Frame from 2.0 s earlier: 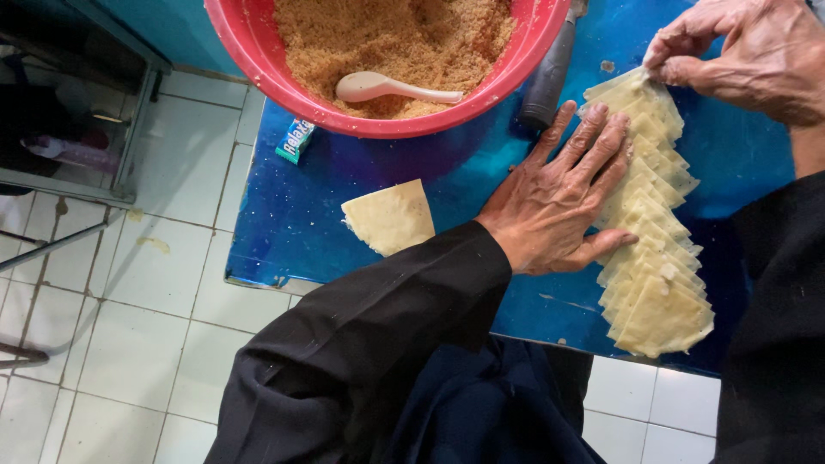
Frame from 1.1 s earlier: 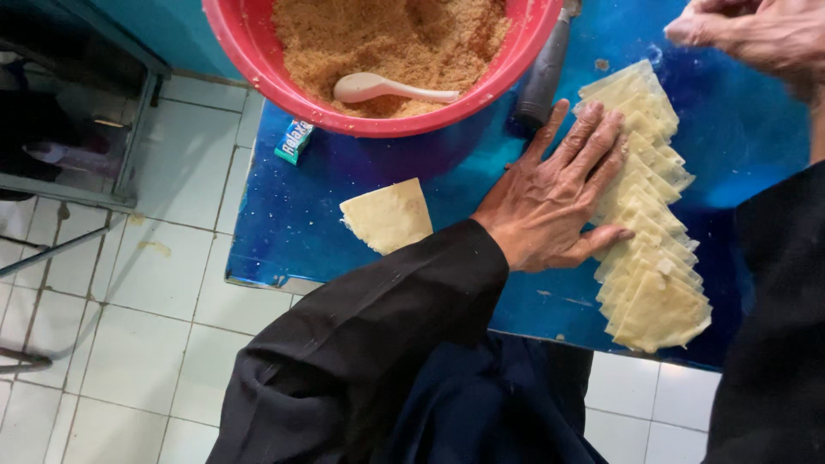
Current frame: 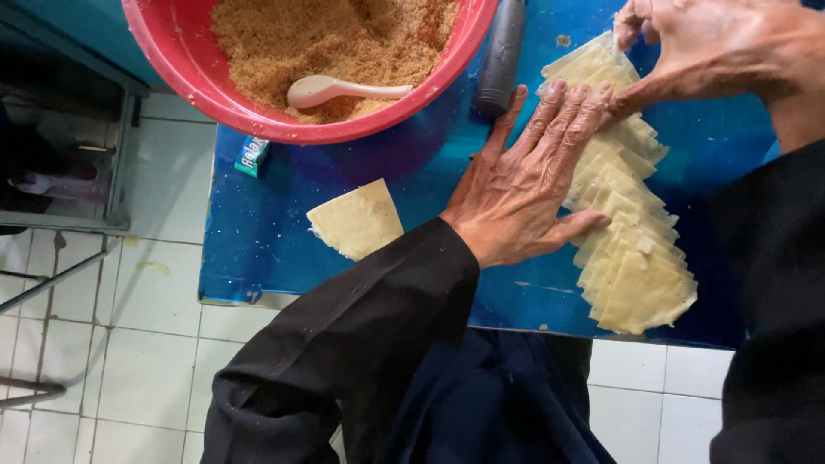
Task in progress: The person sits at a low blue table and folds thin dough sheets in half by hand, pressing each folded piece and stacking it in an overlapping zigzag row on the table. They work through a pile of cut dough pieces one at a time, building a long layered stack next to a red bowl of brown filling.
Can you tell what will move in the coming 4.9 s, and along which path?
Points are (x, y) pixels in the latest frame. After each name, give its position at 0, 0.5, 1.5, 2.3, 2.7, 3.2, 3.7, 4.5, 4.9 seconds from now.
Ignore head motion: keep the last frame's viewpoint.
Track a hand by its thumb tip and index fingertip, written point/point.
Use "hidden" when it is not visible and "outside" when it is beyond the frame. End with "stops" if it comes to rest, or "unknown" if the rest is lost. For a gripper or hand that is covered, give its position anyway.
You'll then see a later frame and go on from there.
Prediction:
left hand: (606, 215)/(595, 101) (606, 215)/(609, 97) (606, 279)/(609, 103) (610, 279)/(607, 96) (609, 281)/(606, 95) (611, 276)/(597, 94) (610, 275)/(603, 94) (597, 277)/(598, 96) (600, 280)/(604, 99)
right hand: (609, 119)/(629, 48) (668, 153)/(686, 75) (624, 220)/(641, 82) (645, 231)/(653, 102) (613, 168)/(641, 52) unknown

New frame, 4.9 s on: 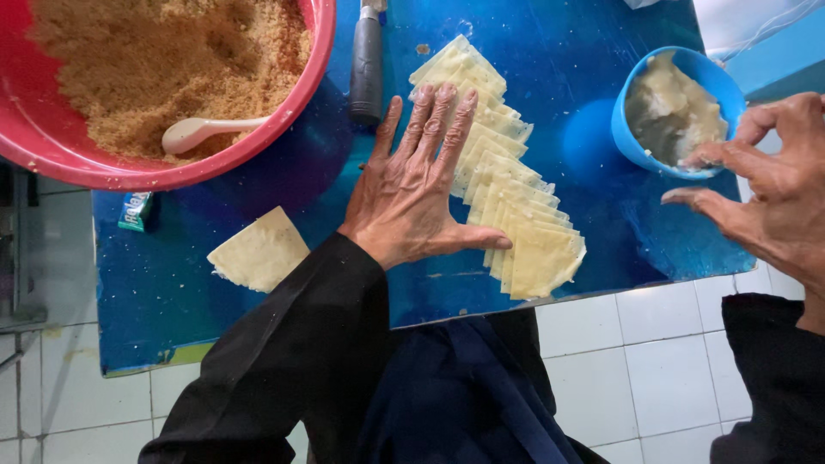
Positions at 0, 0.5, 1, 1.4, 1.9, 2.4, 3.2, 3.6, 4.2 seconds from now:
right hand: (685, 204)/(704, 160) (681, 207)/(714, 161) (678, 202)/(699, 167) (660, 200)/(689, 156) (646, 144)/(649, 138) (503, 148)/(511, 101) (468, 60)/(475, 14) (517, 115)/(507, 39) (466, 13)/(465, 58)

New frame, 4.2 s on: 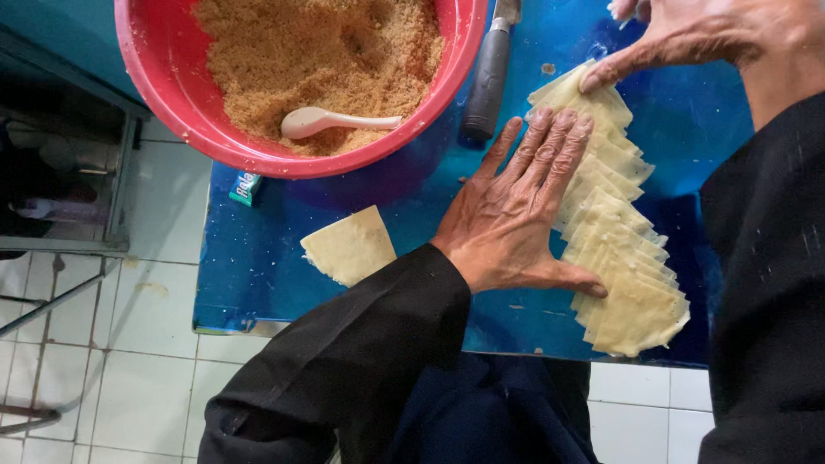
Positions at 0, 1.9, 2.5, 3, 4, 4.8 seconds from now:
right hand: (590, 29)/(576, 76) (641, 199)/(654, 98) (605, 212)/(617, 104) unknown

